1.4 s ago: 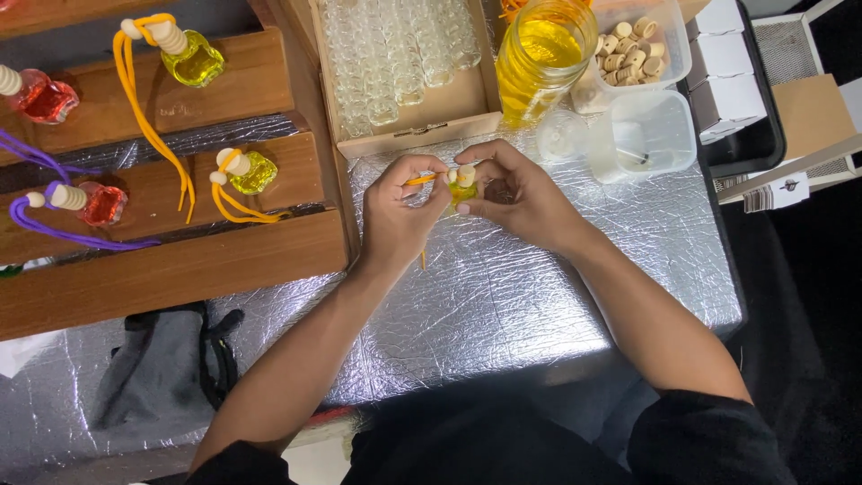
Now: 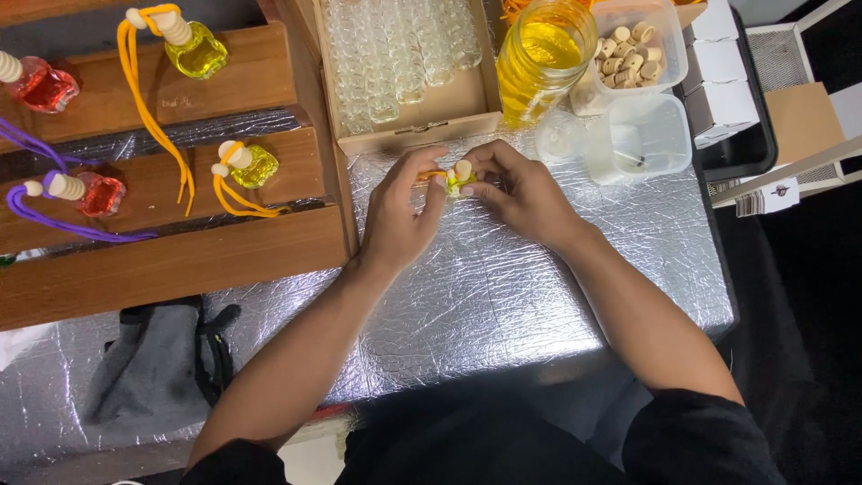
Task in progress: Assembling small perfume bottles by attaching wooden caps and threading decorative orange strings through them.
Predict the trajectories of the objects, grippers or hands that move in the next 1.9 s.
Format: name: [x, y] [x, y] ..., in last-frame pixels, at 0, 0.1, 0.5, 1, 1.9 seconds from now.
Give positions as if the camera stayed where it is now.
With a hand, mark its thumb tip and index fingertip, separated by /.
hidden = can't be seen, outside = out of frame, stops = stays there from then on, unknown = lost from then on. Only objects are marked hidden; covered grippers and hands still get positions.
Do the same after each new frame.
small yellow perfume bottle with wooden cap: [459, 179] [457, 182] [463, 177] [464, 176] [458, 162]
orange string: [430, 175] [423, 180] [426, 190] [430, 192] [421, 160]
left hand: [439, 180]/[448, 153] [438, 187]/[436, 171] [445, 185]/[444, 184] [447, 187]/[444, 194] [425, 175]/[413, 165]
right hand: [457, 191]/[457, 163] [460, 194]/[460, 166] [463, 190]/[463, 163] [466, 188]/[466, 161] [461, 172]/[470, 150]

